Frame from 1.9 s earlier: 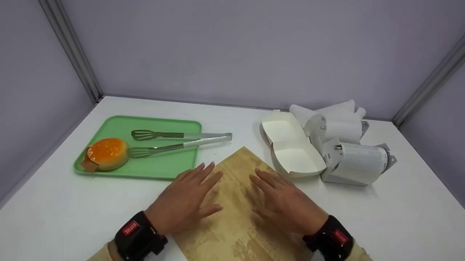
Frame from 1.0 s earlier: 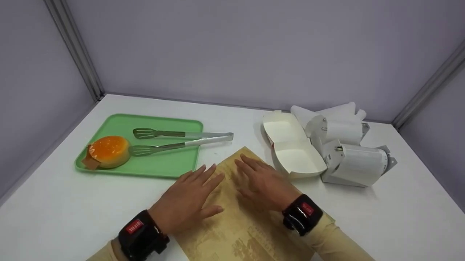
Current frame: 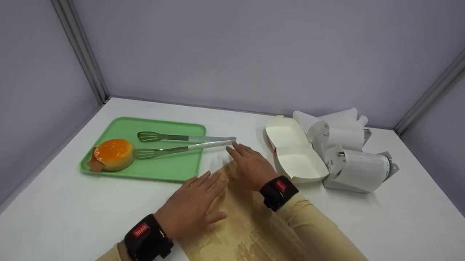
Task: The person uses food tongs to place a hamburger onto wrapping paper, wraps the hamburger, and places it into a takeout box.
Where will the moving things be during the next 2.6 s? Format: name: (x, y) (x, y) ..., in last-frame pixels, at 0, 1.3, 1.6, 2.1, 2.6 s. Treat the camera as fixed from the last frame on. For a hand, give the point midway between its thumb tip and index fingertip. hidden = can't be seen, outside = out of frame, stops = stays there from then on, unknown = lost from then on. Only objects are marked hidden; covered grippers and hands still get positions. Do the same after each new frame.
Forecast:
right hand: (229, 158) (216, 145) (214, 144) (210, 148) (211, 154)

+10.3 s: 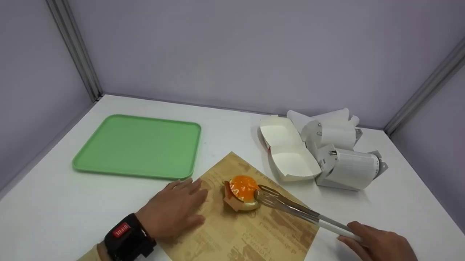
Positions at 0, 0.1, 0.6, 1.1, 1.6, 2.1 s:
metal food tongs: (314, 217) (315, 217) (322, 230) (324, 237) (328, 233) (311, 208)
hamburger with orange bun: (243, 193) (243, 192) (244, 204) (243, 214) stops
right hand: (341, 235) (343, 235) (350, 248) (350, 258) (353, 256) (334, 224)

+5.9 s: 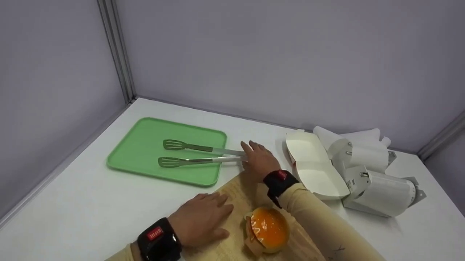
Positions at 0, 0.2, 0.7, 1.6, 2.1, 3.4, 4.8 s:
brown printed wrapping paper: (245, 238) (245, 238) (245, 238) (245, 238) (245, 238) (249, 243) (255, 247)
left hand: (230, 220) (230, 218) (233, 217) (245, 196) (241, 194) (241, 195) (255, 189)
right hand: (243, 151) (246, 152) (264, 179) (290, 208) (289, 214) (291, 209) (298, 199)

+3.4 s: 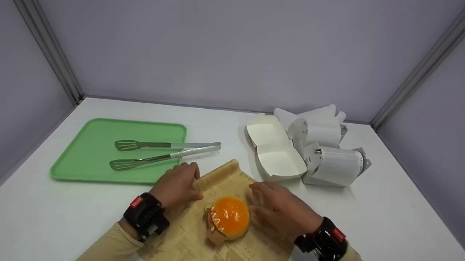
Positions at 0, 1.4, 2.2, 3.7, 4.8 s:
left hand: (202, 187) (213, 180) (222, 193) (224, 226) unknown
right hand: (251, 194) (257, 184) (256, 194) (237, 223) (226, 224)

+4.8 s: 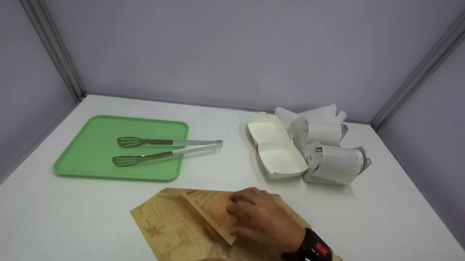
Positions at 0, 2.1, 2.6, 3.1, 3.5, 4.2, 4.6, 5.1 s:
brown printed wrapping paper: (218, 226) (217, 227) (217, 227) (218, 226) (218, 219) (224, 224) (223, 222) (226, 218)
right hand: (228, 220) (225, 219) (225, 219) (228, 216) (229, 215) (234, 212) (237, 213) (251, 204)

